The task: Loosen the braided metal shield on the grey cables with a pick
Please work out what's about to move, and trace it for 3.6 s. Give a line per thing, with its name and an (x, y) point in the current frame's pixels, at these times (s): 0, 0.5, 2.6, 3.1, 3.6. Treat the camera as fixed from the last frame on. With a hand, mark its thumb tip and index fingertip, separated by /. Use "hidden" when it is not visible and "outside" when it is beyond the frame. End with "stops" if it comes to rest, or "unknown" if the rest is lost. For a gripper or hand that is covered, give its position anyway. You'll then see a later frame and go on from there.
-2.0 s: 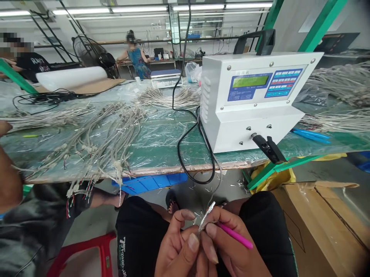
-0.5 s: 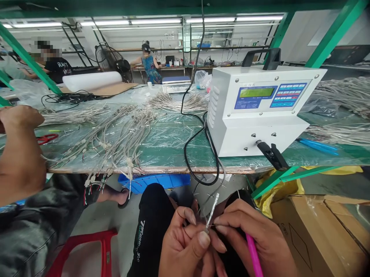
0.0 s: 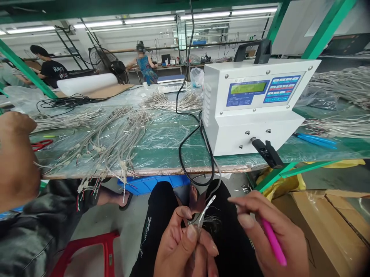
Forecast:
pink-handled pick: (271, 237) (249, 226) (253, 230) (245, 223) (247, 214)
grey shielded cable: (199, 223) (203, 220) hidden (211, 210) hidden
right hand: (232, 214)/(226, 206) (220, 205)/(217, 215) (218, 217)/(220, 212) (218, 203)/(220, 215) (223, 197)/(224, 212)

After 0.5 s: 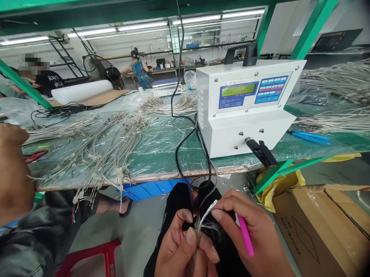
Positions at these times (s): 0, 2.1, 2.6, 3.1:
pink-handled pick: (244, 231) (249, 234) (242, 227) (244, 217)
grey shielded cable: (199, 226) hidden (207, 216) hidden
right hand: (215, 210)/(213, 220) (215, 222)/(216, 217) (214, 208)/(217, 220) (219, 201)/(221, 216)

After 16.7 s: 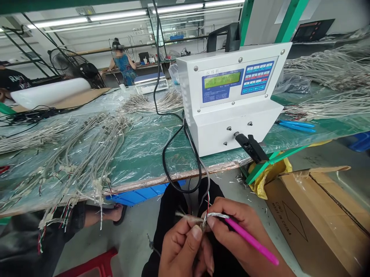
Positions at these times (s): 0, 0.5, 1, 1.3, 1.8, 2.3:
pink-handled pick: (247, 237) (241, 244) (237, 235) (239, 239) (243, 237) (239, 227)
grey shielded cable: (204, 223) (197, 223) (193, 225) stops
right hand: (208, 220)/(209, 232) (204, 217)/(213, 236) (192, 221)/(206, 233) (195, 219)/(205, 233) (200, 217)/(207, 236) (197, 218)/(201, 230)

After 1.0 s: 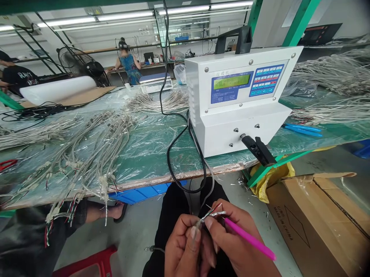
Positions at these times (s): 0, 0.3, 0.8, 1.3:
pink-handled pick: (245, 235) (246, 239) (252, 237) (247, 227)
left hand: (197, 224)/(206, 233) (196, 221)/(212, 239) (202, 225)/(205, 230) (193, 219)/(204, 236)
right hand: (199, 219)/(213, 232) (202, 218)/(211, 232) (208, 216)/(215, 235) (204, 217)/(207, 229)

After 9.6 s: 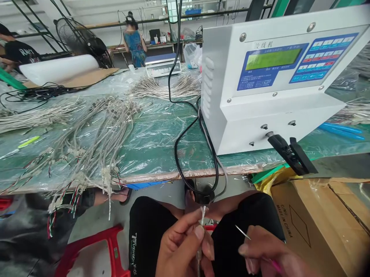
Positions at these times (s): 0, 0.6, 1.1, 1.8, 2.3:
pink-handled pick: hidden hidden (248, 267) (240, 261) (270, 246)
grey shielded cable: (199, 248) (203, 253) (206, 258) (204, 250) hidden

